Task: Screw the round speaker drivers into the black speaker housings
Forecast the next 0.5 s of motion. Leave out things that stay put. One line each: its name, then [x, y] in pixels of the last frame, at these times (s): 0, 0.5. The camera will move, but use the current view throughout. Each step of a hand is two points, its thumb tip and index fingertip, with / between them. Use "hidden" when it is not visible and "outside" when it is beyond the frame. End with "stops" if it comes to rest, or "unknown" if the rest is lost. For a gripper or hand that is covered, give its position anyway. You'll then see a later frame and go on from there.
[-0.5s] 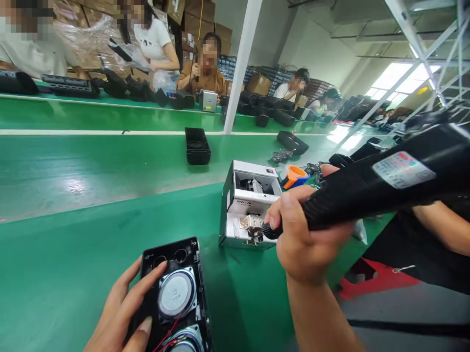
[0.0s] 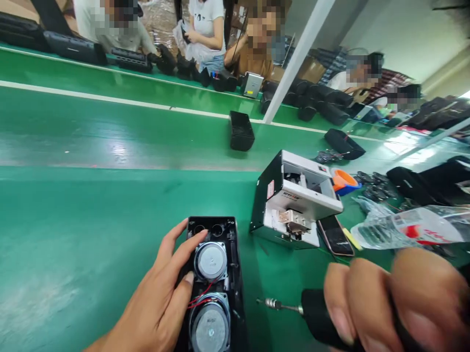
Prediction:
black electric screwdriver: [389, 321] [321, 299]
right hand: [416, 280]/[442, 324] [290, 275]/[291, 312]

